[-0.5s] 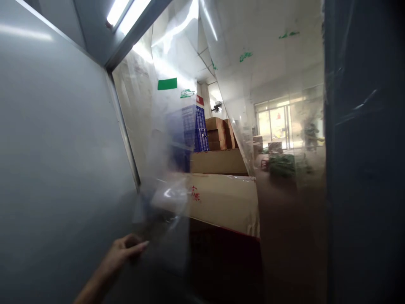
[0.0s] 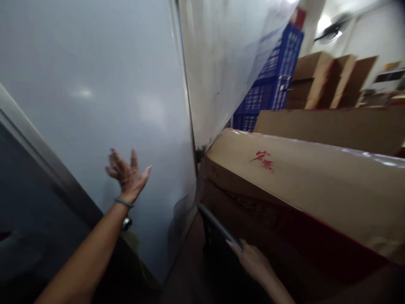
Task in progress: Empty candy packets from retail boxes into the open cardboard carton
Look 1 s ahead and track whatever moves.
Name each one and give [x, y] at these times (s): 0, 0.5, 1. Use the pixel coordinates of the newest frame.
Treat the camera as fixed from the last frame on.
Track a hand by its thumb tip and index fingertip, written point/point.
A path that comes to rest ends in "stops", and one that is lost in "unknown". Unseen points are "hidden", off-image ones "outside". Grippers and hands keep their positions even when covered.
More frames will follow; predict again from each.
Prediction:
grey door with metal knob: [120, 110] [117, 133] [115, 155]
hand cart loaded with cardboard cartons: [285, 215] [273, 207] [271, 215]
right hand: [229, 238]/[238, 239] [214, 232]/[226, 235] [230, 240]/[242, 243]

